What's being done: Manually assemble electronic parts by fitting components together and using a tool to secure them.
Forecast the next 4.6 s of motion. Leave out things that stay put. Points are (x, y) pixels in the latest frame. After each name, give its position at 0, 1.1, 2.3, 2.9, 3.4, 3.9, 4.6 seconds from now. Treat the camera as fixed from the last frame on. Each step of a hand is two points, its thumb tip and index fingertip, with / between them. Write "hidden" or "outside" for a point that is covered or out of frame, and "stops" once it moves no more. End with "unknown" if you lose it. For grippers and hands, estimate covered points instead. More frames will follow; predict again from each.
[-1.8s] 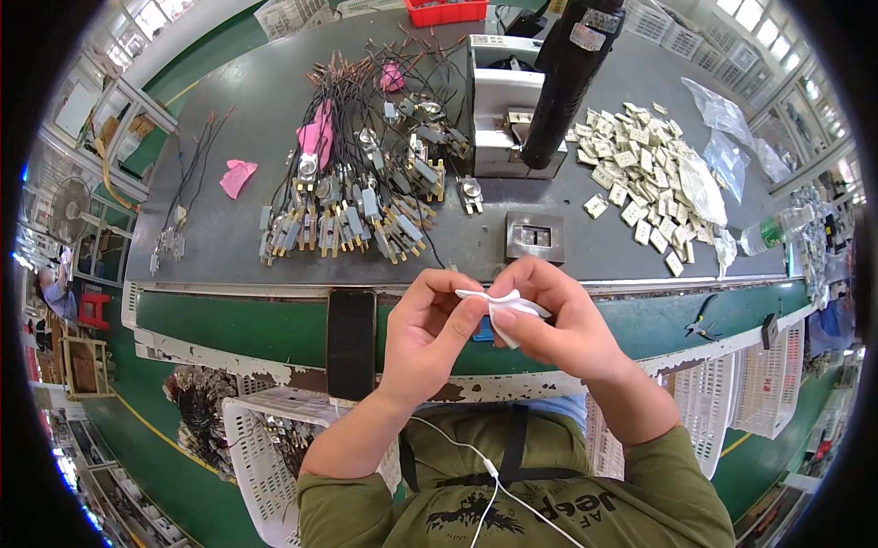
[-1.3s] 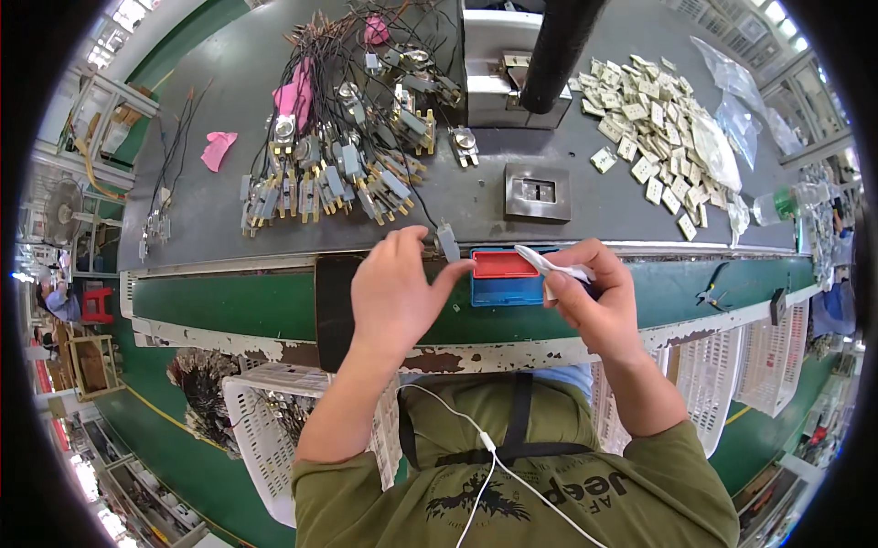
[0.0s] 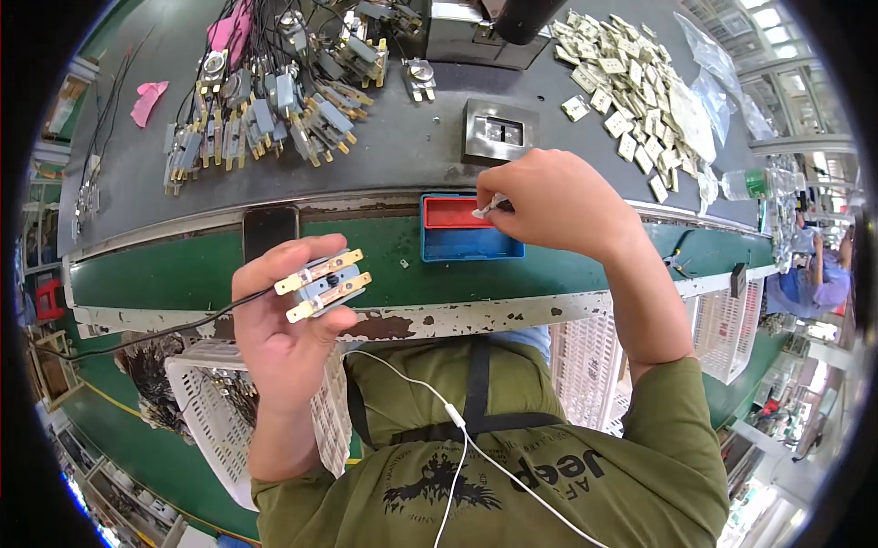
white cloth wipe: (490, 207) (481, 245) (479, 258) (483, 251) (479, 252) (483, 256) (477, 265)
dark-handled screwdriver: (505, 205) (544, 243) (547, 255) (551, 249) (548, 250) (549, 252) (545, 260)
grey thermostat with brass terminals and black lead: (324, 285) (398, 275) (397, 286) (399, 279) (397, 278) (399, 279) (394, 267)
left hand: (356, 328)/(294, 247) (419, 328)/(374, 235) (415, 351)/(376, 255) (419, 346)/(379, 245) (420, 341)/(380, 243) (418, 343)/(378, 243) (418, 331)/(372, 228)
right hand: (504, 208)/(497, 201) (497, 264)/(489, 245) (487, 288)/(481, 264) (492, 277)/(486, 261) (492, 272)/(485, 256) (489, 277)/(481, 257) (493, 283)/(482, 263)

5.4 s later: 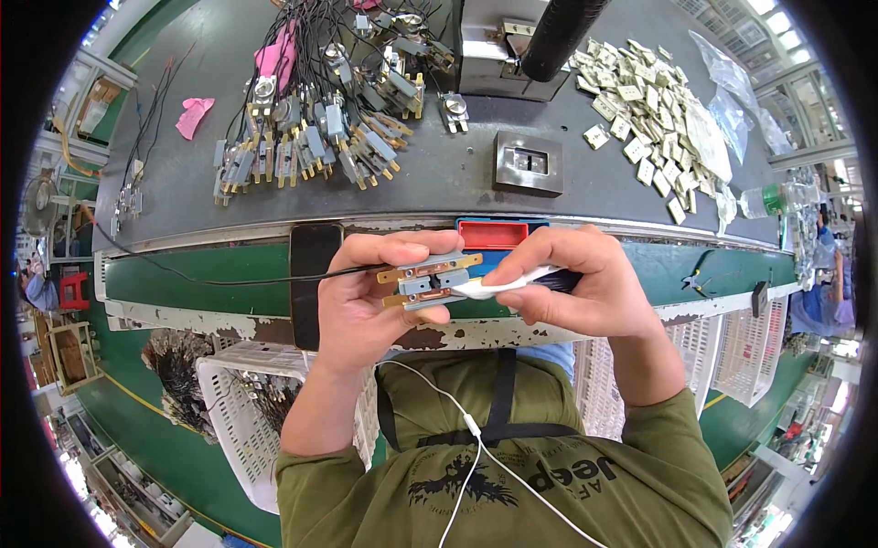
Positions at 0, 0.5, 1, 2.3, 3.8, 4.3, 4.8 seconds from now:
white cloth wipe: (499, 284) (501, 284) hidden (510, 277) (518, 251) (515, 246) (513, 241)
dark-handled screwdriver: (556, 279) (556, 277) hidden (567, 272) (560, 269) (542, 261) (540, 257)

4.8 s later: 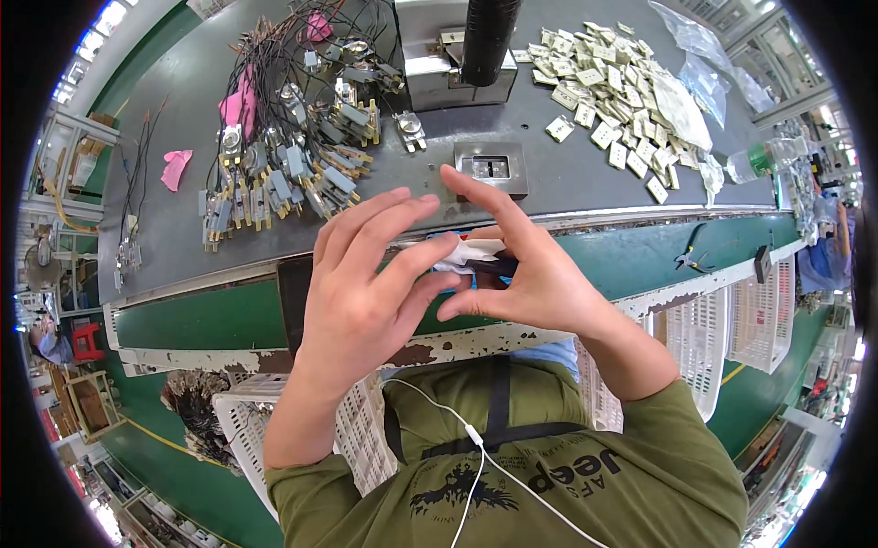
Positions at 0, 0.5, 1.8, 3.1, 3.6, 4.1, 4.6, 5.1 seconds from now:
white cloth wipe: (469, 255) (443, 258) (438, 241) (451, 214) (435, 201) (352, 189) (337, 188) (343, 191)
dark-handled screwdriver: (498, 267) (497, 272) (519, 208) (585, 170) (581, 162) (495, 181) (380, 265) (368, 251)
left hand: (430, 278)/(441, 244) (411, 245)/(406, 235) (387, 224)/(393, 203) (370, 191)/(388, 177) (370, 149)/(372, 149) (343, 140)/(344, 137) (325, 132)/(332, 129) (321, 138)/(330, 129)
right hand: (451, 317)/(451, 181) (460, 316)/(450, 201) (452, 239)/(459, 224) (509, 173)/(507, 158) (518, 161)/(512, 161) (471, 210)/(449, 156) (374, 292)/(326, 260) (360, 272)/(317, 252)

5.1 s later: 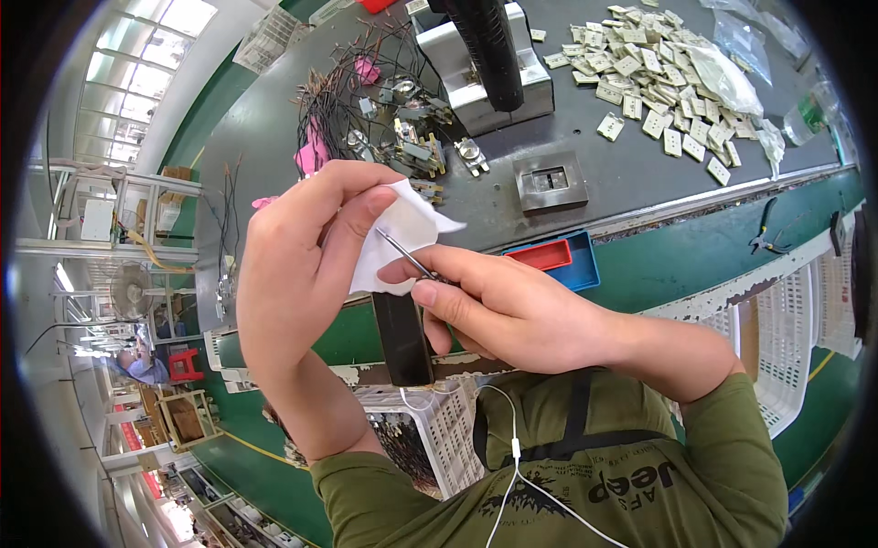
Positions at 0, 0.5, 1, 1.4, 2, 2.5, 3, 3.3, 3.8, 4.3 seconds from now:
white cloth wipe: (402, 233) (407, 228) (428, 231) (450, 235) (461, 246) (490, 189) (490, 253) (517, 234) (550, 227) (551, 237)
dark-handled screwdriver: (432, 277) (435, 273) (449, 276) (461, 278) (482, 282) (522, 251) (549, 246) (562, 244) (591, 239) (585, 243)
grey thermostat with brass terminals and black lead: (414, 151) (414, 151) (414, 151) (414, 151) (414, 151) (414, 151) (414, 151) (414, 151) (414, 151) (376, 284)
left hand: (375, 194)/(383, 185) (383, 202)/(388, 191) (445, 293)/(454, 233) (386, 276)/(364, 243) (438, 229)/(430, 220) (511, 263)/(496, 220) (477, 262)/(471, 240) (491, 241)/(471, 213) (429, 158)/(402, 129) (350, 263)/(358, 238)
right hand: (424, 295)/(393, 280) (427, 288)/(396, 275) (449, 277)/(424, 241) (451, 281)/(426, 238) (473, 231)/(427, 165) (524, 188)/(492, 165) (490, 258)/(489, 245) (525, 248)/(514, 231) (555, 235)/(544, 225) (558, 246)/(546, 234)

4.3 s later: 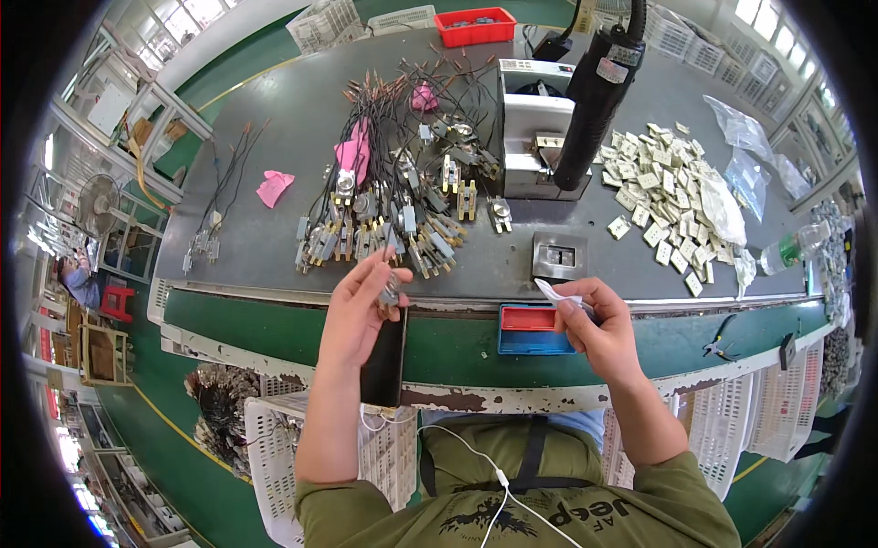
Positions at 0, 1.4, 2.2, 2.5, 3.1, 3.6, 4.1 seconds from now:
white cloth wipe: (560, 297) (559, 302) (517, 353) stops
dark-handled screwdriver: (586, 310) (594, 298) (562, 347) stops
grey thermostat with brass terminals and black lead: (388, 292) (410, 353) (474, 363) stops
left hand: (373, 264)/(381, 244) (430, 381)/(393, 318) (486, 396)/(467, 343) stops
right hand: (565, 306)/(555, 294) (569, 307)/(567, 299) (534, 365)/(524, 354) stops

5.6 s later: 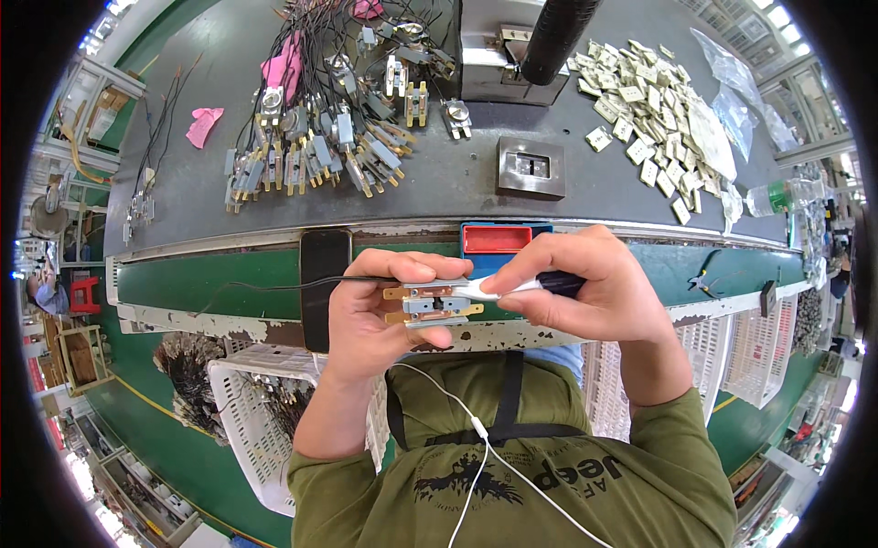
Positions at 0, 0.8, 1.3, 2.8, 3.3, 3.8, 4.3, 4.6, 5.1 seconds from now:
white cloth wipe: (488, 288) (491, 302) (486, 311) (488, 298) (488, 308) (490, 304) (495, 307) (514, 292) (537, 235)
dark-handled screwdriver: (556, 282) (558, 296) (551, 303) (554, 292) (554, 301) (553, 297) (561, 302) (582, 285) hidden
grey thermostat with brass terminals and black lead: hidden (429, 299) (435, 302) (428, 293) (433, 298) (433, 296) (443, 300) (320, 320) hidden
right hand: (513, 303)/(502, 290) (516, 319)/(506, 305) (505, 326)/(498, 310) (511, 320)/(499, 304) (513, 325)/(503, 304) (509, 327)/(499, 306) (516, 333)/(507, 310) (538, 307)/(529, 288) (542, 243)/(536, 232)

